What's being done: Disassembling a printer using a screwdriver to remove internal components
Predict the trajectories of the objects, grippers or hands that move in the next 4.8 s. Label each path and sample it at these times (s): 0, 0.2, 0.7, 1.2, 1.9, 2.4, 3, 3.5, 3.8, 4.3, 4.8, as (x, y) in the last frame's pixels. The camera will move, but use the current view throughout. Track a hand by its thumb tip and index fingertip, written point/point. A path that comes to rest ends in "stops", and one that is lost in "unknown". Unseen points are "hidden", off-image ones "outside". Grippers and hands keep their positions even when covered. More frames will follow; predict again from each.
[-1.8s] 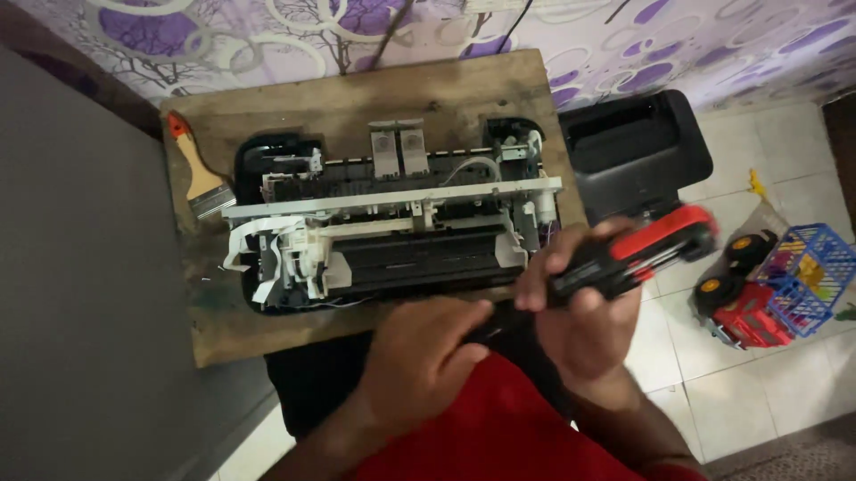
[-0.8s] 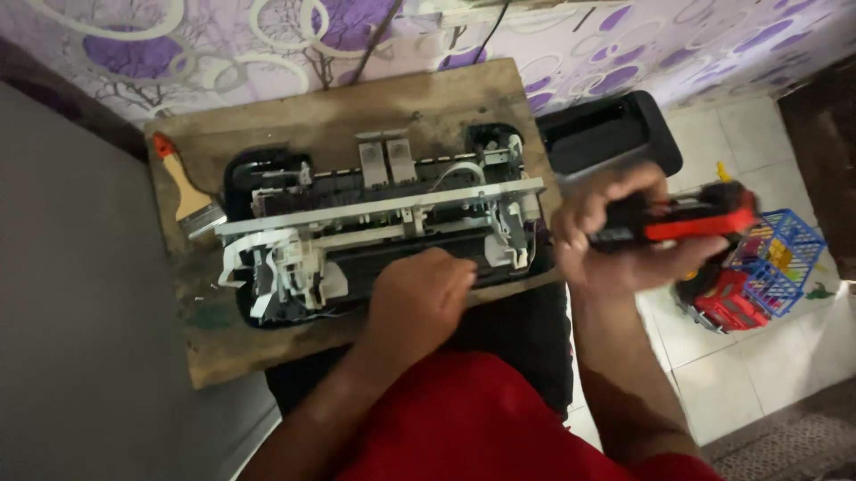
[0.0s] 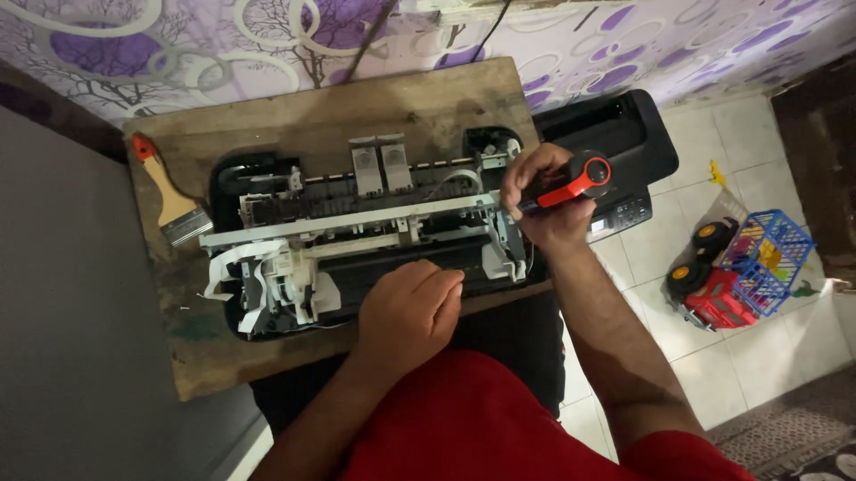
red and black multi-bit screwdriver: (568, 184) (567, 186) (558, 179) (575, 167) (568, 176) (565, 155) (546, 184) (539, 183) (552, 171) (549, 171) (548, 178)
left hand: (458, 282)/(462, 283) (457, 281)/(461, 284) (480, 249)/(477, 232) (523, 190)/(517, 180) (520, 222)/(503, 201) (520, 212)/(489, 205) (517, 207)/(488, 206) (516, 221)/(505, 205) (524, 221)/(484, 193) (519, 206)/(492, 206) (522, 213)/(493, 206)
right hand: (599, 214)/(521, 184) (597, 216)/(520, 190) (543, 202)/(542, 142) (584, 174)/(580, 137) (545, 161)/(575, 130) (546, 156)/(565, 127) (573, 197)/(525, 160) (561, 182)/(544, 169) (532, 204)/(538, 123) (564, 177)/(536, 143) (585, 177)/(536, 160)

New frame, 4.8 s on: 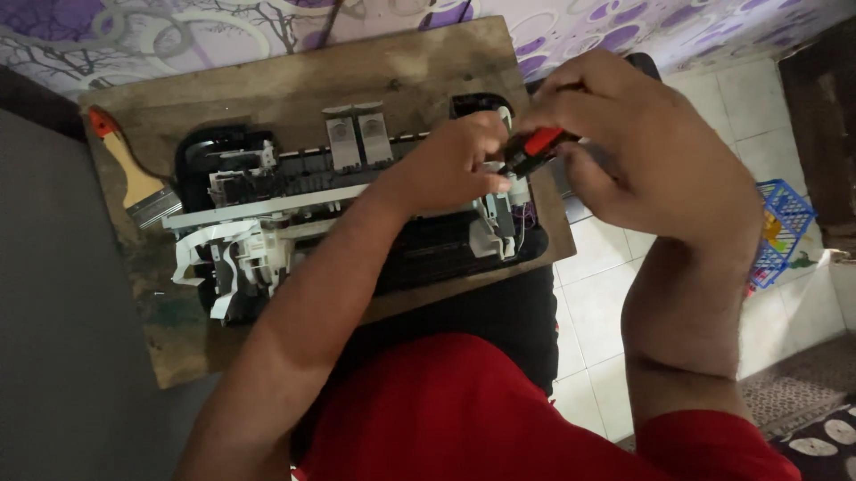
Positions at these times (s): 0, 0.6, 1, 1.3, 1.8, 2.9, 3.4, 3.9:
red and black multi-bit screwdriver: (536, 147) (552, 126) (556, 140) (556, 142) (557, 126) (547, 143) (558, 149) (549, 167)
left hand: (510, 187)/(479, 180) (520, 194)/(499, 167) (509, 185)/(488, 167) (519, 174)/(500, 175) (508, 169)/(495, 167) (511, 199)/(487, 176) (520, 192)/(491, 178) (517, 204)/(502, 179)
right hand: (575, 144)/(520, 127) (560, 117)/(562, 80) (532, 177)/(558, 77) (540, 152)/(574, 58) (536, 139)/(600, 38) (497, 155)/(580, 49) (501, 163)/(582, 59) (562, 210)/(549, 122)

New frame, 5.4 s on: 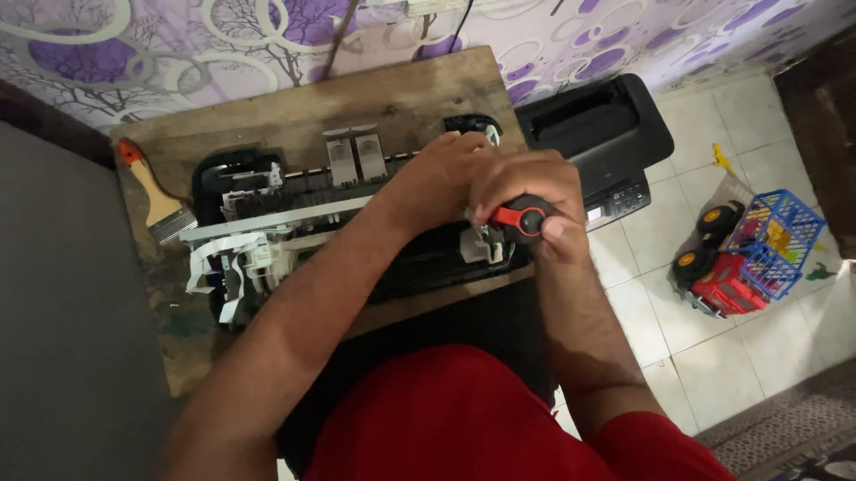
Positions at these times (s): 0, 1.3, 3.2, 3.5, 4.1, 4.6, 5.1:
red and black multi-bit screwdriver: (519, 219) (562, 205) hidden (606, 236) (389, 278) (356, 261) (369, 229)
left hand: (490, 193)/(490, 182) (475, 190)/(471, 197) (184, 312)/(173, 304) (158, 335)/(165, 326) (371, 338)/(372, 292) (346, 313)/(334, 274) (359, 281)/(335, 243)
right hand: (551, 242)/(476, 224) (598, 227)/(522, 197) unknown

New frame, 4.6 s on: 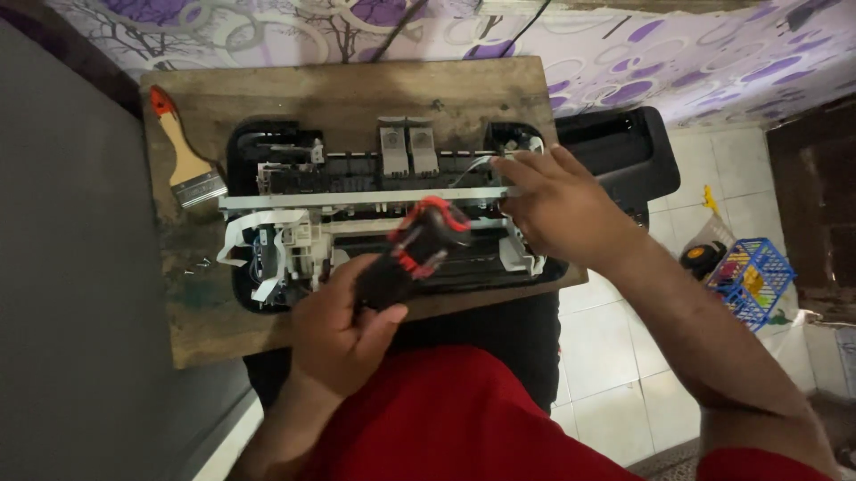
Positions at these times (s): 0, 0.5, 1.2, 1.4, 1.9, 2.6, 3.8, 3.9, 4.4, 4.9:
red and black multi-bit screwdriver: (412, 254) (436, 224) (437, 229) (437, 228) (435, 228) (435, 229) (389, 213) (383, 234) (443, 345) (523, 391)
left hand: (397, 306)/(385, 264) (420, 275)/(395, 233) (422, 279)/(399, 236) (422, 278)/(398, 235) (421, 278)/(396, 236) (419, 271)/(401, 236) (408, 283)/(382, 249) (425, 302)/(389, 290) (451, 372)/(436, 371) (467, 404)/(476, 385)
right hand: (515, 214)/(510, 212) (493, 205)/(498, 198) (503, 212)/(507, 201) (506, 209)/(512, 198) (504, 203)/(496, 194) (504, 199)/(494, 189) (531, 249)/(538, 239) (535, 282)/(542, 276) (451, 369)/(461, 355) (522, 439)/(476, 369)

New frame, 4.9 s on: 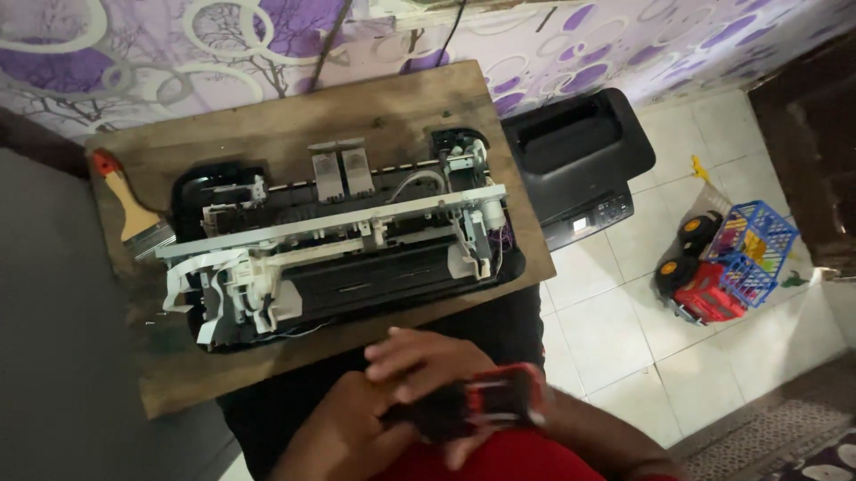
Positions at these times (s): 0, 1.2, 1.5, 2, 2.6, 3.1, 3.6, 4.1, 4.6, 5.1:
red and black multi-bit screwdriver: (465, 405) (599, 245) (593, 241) (600, 251) (643, 255) (634, 237) (567, 311) (571, 296) (592, 276) (586, 235)
open printer chassis: (340, 237) (340, 237) (340, 237) (340, 237) (340, 237) (340, 237) (394, 235) (469, 234) (469, 238) (497, 250)
left hand: (419, 424)/(429, 402) (173, 365)/(164, 356) (168, 345)/(155, 337) (168, 355)/(150, 342) (155, 358)/(150, 345) (187, 360)/(188, 339) (260, 376)/(264, 356) (335, 395)/(354, 379) (305, 257)/(314, 241) (345, 324)/(334, 346)
right hand: (455, 457)/(402, 390) (602, 246)/(612, 251) (587, 238)/(583, 235) (633, 258)/(622, 247) (647, 265)/(605, 236) (601, 259)/(590, 253) (552, 340)/(547, 324) (548, 325)/(552, 306) (562, 306)/(566, 278) (568, 271)/(582, 265)

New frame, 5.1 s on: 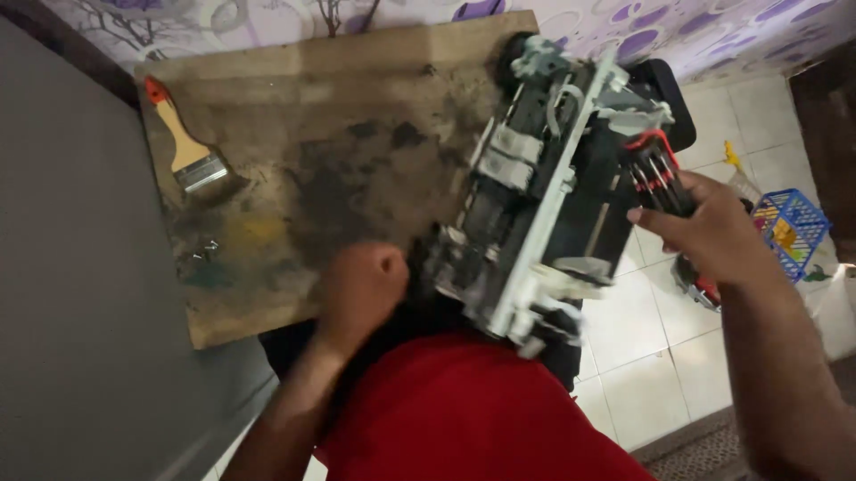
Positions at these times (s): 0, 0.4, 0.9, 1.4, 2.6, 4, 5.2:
red and black multi-bit screwdriver: (657, 178) (602, 105) (537, 70) (699, 287) (650, 172) (633, 196) (632, 202)
open printer chassis: (551, 198) (546, 186) (503, 167) (506, 169) (435, 152) (431, 118) (431, 118)
left hand: (395, 262)/(384, 282) (521, 374)/(533, 336) (523, 356)/(547, 314) (321, 216)/(306, 187) (310, 242)/(294, 221) unknown
right hand: (634, 215)/(648, 210) (590, 146)/(601, 135) (547, 115)/(536, 84) (664, 298)/(672, 280) (633, 203)/(631, 198) (635, 204)/(595, 193) (633, 209)/(605, 197)

